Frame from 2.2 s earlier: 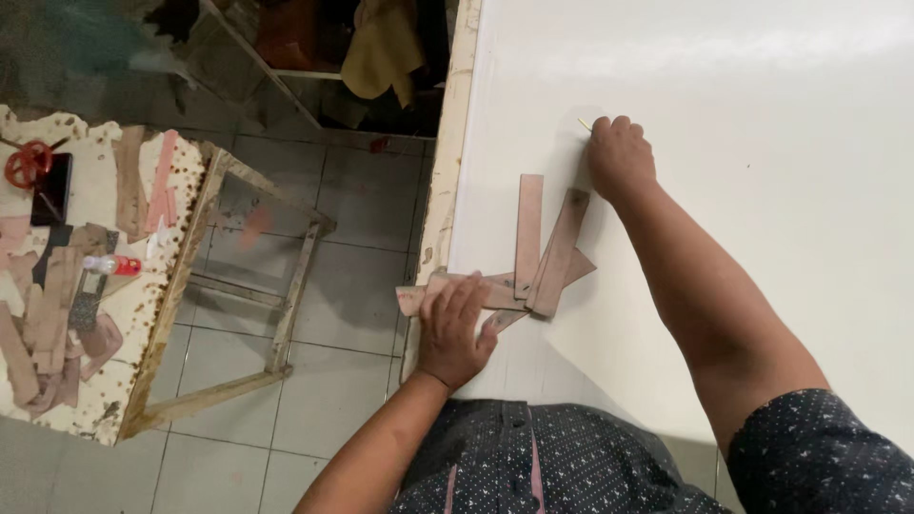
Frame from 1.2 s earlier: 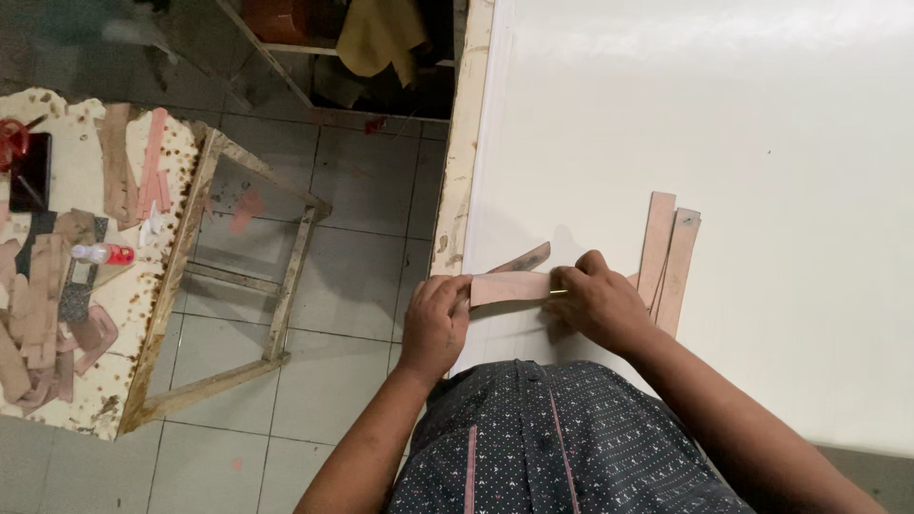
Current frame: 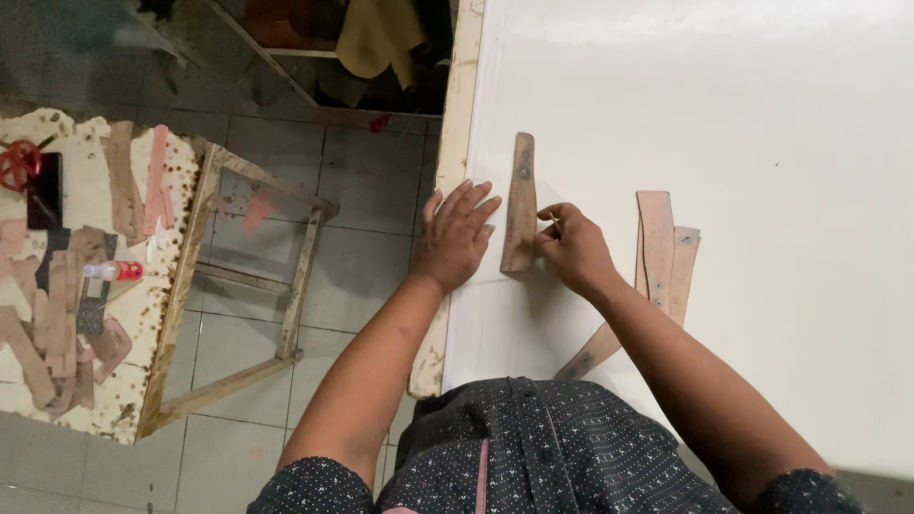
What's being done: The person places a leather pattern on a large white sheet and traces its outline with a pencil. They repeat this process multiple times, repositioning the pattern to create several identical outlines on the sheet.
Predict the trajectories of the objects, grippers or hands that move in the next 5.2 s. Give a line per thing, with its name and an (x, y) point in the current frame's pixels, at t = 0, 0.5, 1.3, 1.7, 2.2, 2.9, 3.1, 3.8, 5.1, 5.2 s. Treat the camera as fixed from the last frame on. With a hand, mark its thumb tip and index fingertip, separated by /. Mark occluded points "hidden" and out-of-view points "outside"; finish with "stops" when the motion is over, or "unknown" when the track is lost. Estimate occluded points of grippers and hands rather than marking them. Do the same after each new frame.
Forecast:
tapered tan leather pattern: (521, 204) (525, 215) (537, 217) (533, 222) (522, 221) (514, 218) stops
thin yellowish pencil: (554, 223) (566, 226) (581, 231) (557, 239) (546, 234) (538, 230) stops
left hand: (490, 229)/(497, 199) (511, 246)/(514, 205) (500, 242)/(505, 203) (504, 255)/(512, 220) (507, 260)/(510, 218) (498, 255)/(503, 214) stops
right hand: (533, 236)/(545, 220) (537, 238)/(549, 219) (572, 237)/(566, 208) (551, 256)/(553, 223) (529, 264)/(543, 216) (521, 262)/(538, 212) stops

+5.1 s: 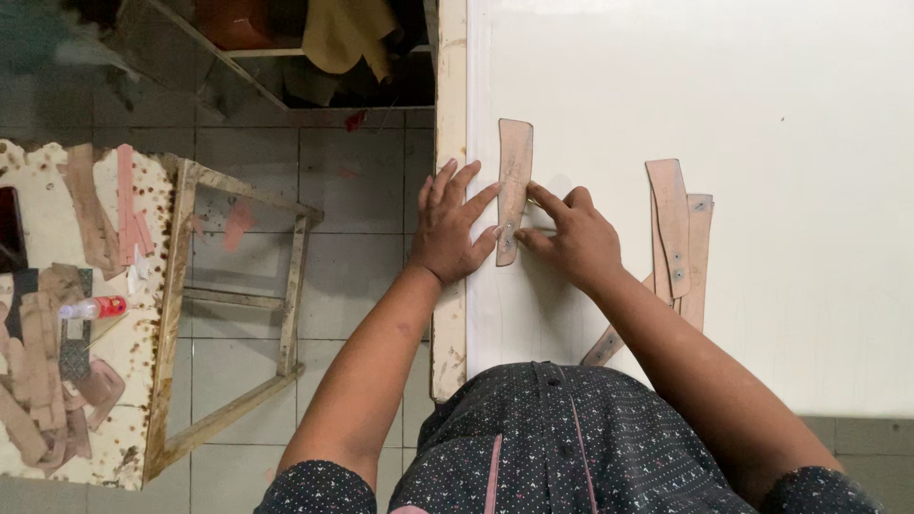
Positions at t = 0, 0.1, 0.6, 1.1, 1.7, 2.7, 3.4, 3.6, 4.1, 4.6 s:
tapered tan leather pattern: (513, 191) (513, 191) (513, 191) (517, 141) (523, 139) (521, 192) (520, 191) (521, 190) (521, 189) (521, 173)
thin yellowish pencil: (534, 203) (534, 204) (534, 202) hidden hidden (558, 119) (523, 259) (519, 261) hidden hidden
left hand: (495, 231)/(497, 188) (495, 232)/(497, 190) (496, 235)/(507, 196) (527, 237)/(526, 206) (536, 242)/(534, 223) (503, 221)/(519, 182) (510, 243)/(518, 182) (510, 243)/(518, 182) (509, 243)/(518, 188) (501, 198)/(519, 193)
right hand: (517, 238)/(533, 186) (517, 239)/(532, 186) (525, 237)/(536, 186) (507, 175)/(508, 174) (504, 184)/(506, 187) (547, 122)/(547, 124) (528, 261)/(527, 255) (524, 264)/(523, 258) (511, 273)/(507, 265) (513, 205)/(509, 196)

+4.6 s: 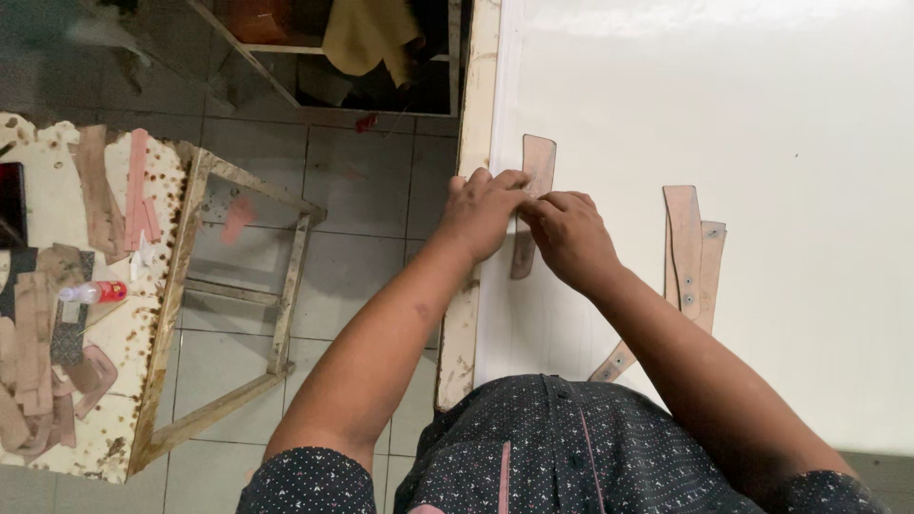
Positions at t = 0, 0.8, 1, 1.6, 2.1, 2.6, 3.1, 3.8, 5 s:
tapered tan leather pattern: (536, 188) (536, 205) (535, 207) (532, 202) (490, 169) (560, 213) (557, 219) stops
thin yellowish pencil: hidden (531, 242) (536, 249) (567, 249) (615, 221) (598, 225) (579, 235) hidden hidden
left hand: (514, 211)/(532, 207) (517, 233)/(529, 206) (518, 231)/(530, 203) (531, 245)/(526, 201) (480, 210)/(459, 182) (532, 222)/(542, 178) (534, 263)/(541, 225) stops
right hand: (527, 219)/(523, 210) (540, 250)/(537, 243) (542, 255)/(541, 250) (563, 242)/(558, 245) (603, 237)/(589, 228) (574, 243)/(573, 242) (567, 255)/(577, 232) (562, 257)/(566, 225) (562, 261)/(567, 229)

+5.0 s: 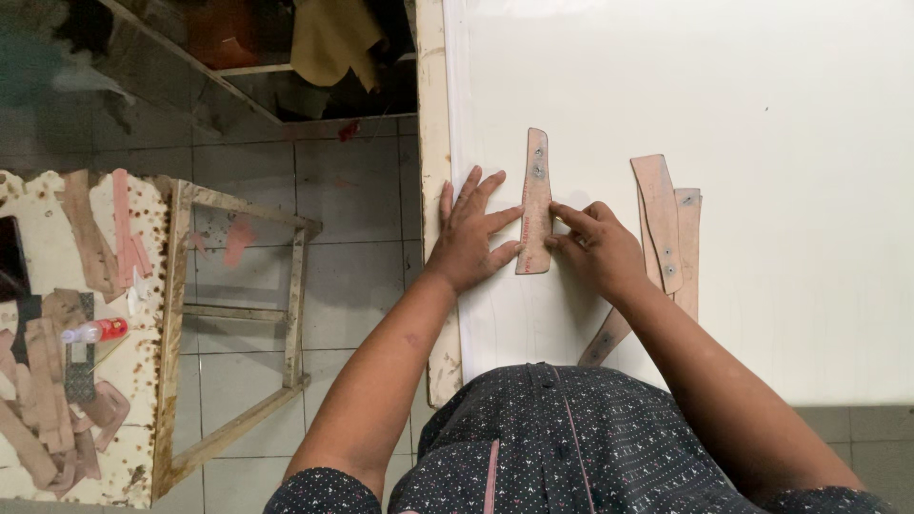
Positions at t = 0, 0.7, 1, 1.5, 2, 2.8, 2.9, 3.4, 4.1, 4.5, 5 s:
tapered tan leather pattern: (536, 203) (537, 198) (538, 172) (540, 189) (541, 189) (543, 202) stops
thin yellowish pencil: hidden (541, 182) (529, 199) (534, 124) (541, 122) (566, 266) (565, 269) (531, 275) (533, 202) (564, 154) (557, 172)
left hand: (517, 249)/(523, 211) (547, 253)/(541, 221) (557, 247)/(541, 211) (551, 229)/(538, 205) (546, 227)/(538, 192) (534, 254)/(539, 199) (533, 255)/(538, 196) (534, 244)/(541, 205) (525, 220)/(538, 206) (533, 235)/(538, 203) (533, 235)/(539, 207)
right hand: (551, 241)/(553, 208) (537, 183)/(540, 181) (529, 194)/(533, 195) (540, 123)/(541, 124) (546, 119)/(545, 120) (570, 275)/(569, 267) (570, 279)/(570, 270) (538, 281)/(538, 273) (546, 212)/(544, 201) (566, 157)/(566, 150) (562, 171)/(564, 166)

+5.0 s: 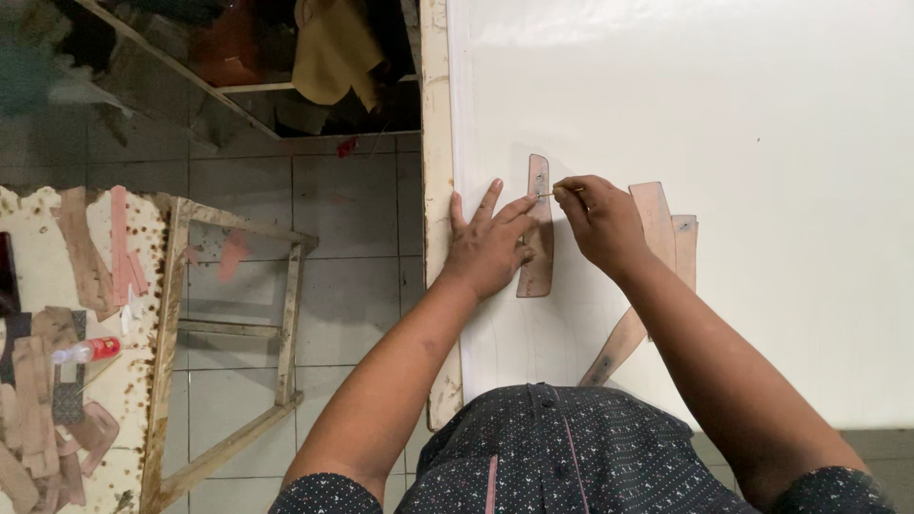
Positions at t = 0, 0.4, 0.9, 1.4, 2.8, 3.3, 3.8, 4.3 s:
tapered tan leather pattern: (538, 227) (538, 227) (526, 229) (510, 228) (497, 215) (551, 217) stops
curved tan leather pattern: (656, 224) (656, 224) (655, 230) (664, 217) outside stops
tapered tan leather pattern: (623, 340) (623, 340) (617, 347) (614, 318) (660, 51) stops
straight tan leather strip: hidden hidden (646, 258) (670, 249) (745, 49) stops
straight tan leather strip: (685, 254) (685, 254) (688, 253) (697, 237) (805, 124) stops
thin yellowish pencil: (554, 194) (568, 225) hidden hidden hidden hidden hidden hidden
left hand: (531, 255)/(536, 227) (532, 259)/(530, 222) (531, 266)/(533, 220) (512, 267)/(516, 221) (499, 260)/(472, 233) (530, 243)/(527, 194) (537, 259)/(531, 201) (536, 261)/(532, 204)
right hand: (559, 193)/(561, 189) (572, 241)/(563, 225) (625, 373)/(610, 311) (622, 315)/(610, 292) (627, 211)/(626, 208) (567, 231)/(565, 229) (559, 250)/(566, 213) (559, 250)/(566, 211)

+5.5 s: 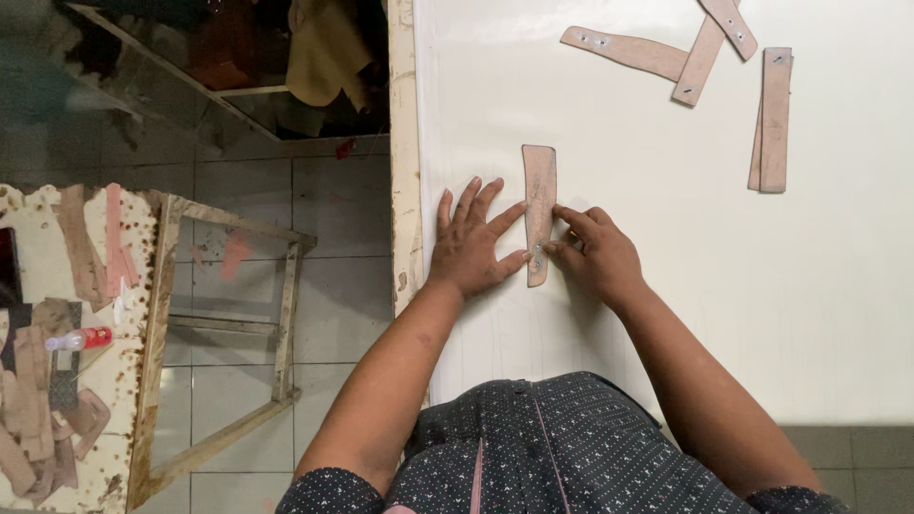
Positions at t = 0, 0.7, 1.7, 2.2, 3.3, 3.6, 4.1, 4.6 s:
tapered tan leather pattern: (540, 214) (542, 204) (545, 193) (544, 201) (539, 197) (539, 198) (539, 207) (539, 207)
thin yellowish pencil: hidden (549, 190) (533, 137) (563, 137) (531, 265) (534, 241) (552, 199) (548, 233)
left hand: (526, 258)/(524, 204) (554, 261)/(530, 218) (539, 260)/(541, 228) (536, 245)/(548, 199) (530, 242)/(537, 193) (525, 235)/(536, 201) (528, 228)/(536, 203) (531, 234)/(535, 184)
right hand: (548, 245)/(556, 209) (548, 191)/(548, 187) (535, 132)/(535, 136) (565, 136)/(565, 137) (535, 271)/(536, 267) (534, 259)/(536, 253) (556, 198)/(558, 192) (552, 233)/(556, 228)

